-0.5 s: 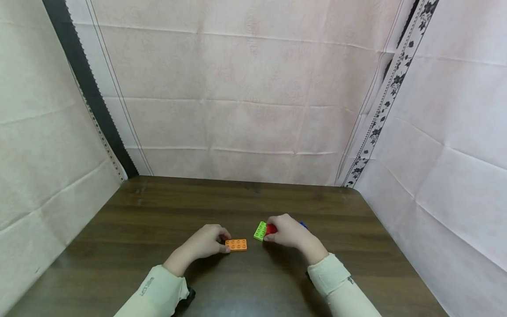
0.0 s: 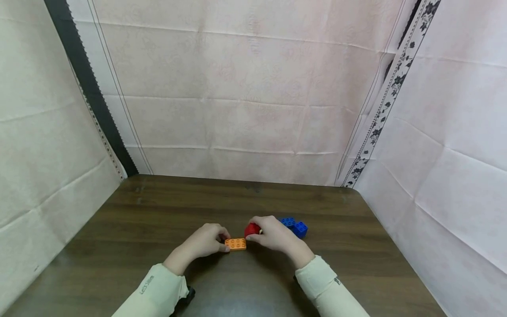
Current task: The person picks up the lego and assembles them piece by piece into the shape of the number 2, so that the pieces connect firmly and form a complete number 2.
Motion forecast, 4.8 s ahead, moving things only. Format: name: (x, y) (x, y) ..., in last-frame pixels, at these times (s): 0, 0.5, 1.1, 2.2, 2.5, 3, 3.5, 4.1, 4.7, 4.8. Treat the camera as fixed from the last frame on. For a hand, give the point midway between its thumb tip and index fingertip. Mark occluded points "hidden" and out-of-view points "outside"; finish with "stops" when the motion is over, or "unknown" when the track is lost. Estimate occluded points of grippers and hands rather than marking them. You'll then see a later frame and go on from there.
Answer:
red square lego brick: (252, 231) (237, 234) (234, 237) stops
right hand: (245, 233) (231, 238) (228, 240) stops

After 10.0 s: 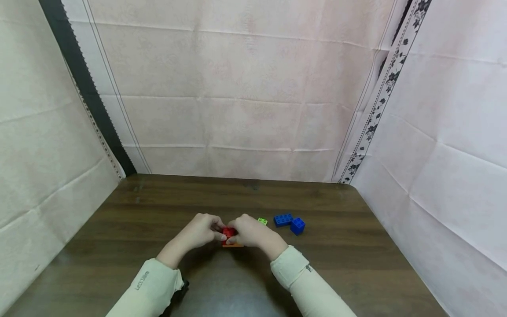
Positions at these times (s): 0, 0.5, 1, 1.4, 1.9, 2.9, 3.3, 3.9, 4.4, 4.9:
right hand: (225, 240) (225, 240) (226, 240) (225, 240) (230, 239) (262, 216) (270, 220) (275, 220) stops

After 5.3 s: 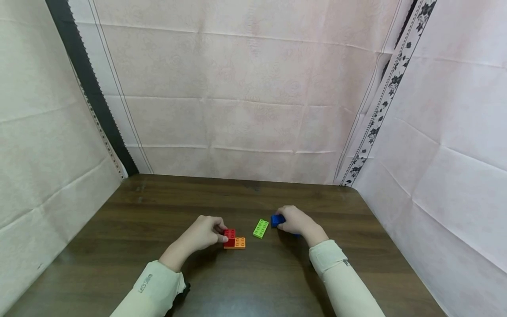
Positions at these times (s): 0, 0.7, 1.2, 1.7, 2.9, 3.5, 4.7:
long blue lego brick: (278, 220) (276, 220) (274, 218) (272, 216) (268, 220) (263, 222) (248, 226)
right hand: (274, 221) (271, 221) (269, 220) (267, 218) (263, 222) (258, 224) (242, 229)

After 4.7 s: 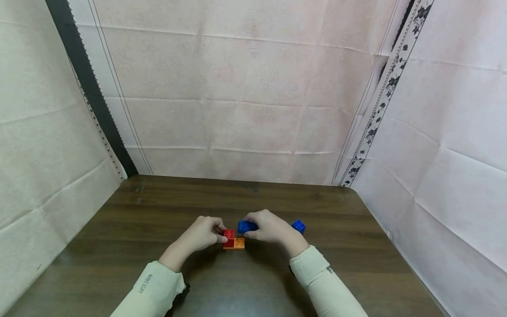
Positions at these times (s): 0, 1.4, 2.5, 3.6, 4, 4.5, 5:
long blue lego brick: (247, 226) (234, 230) stops
right hand: (241, 229) (229, 234) stops

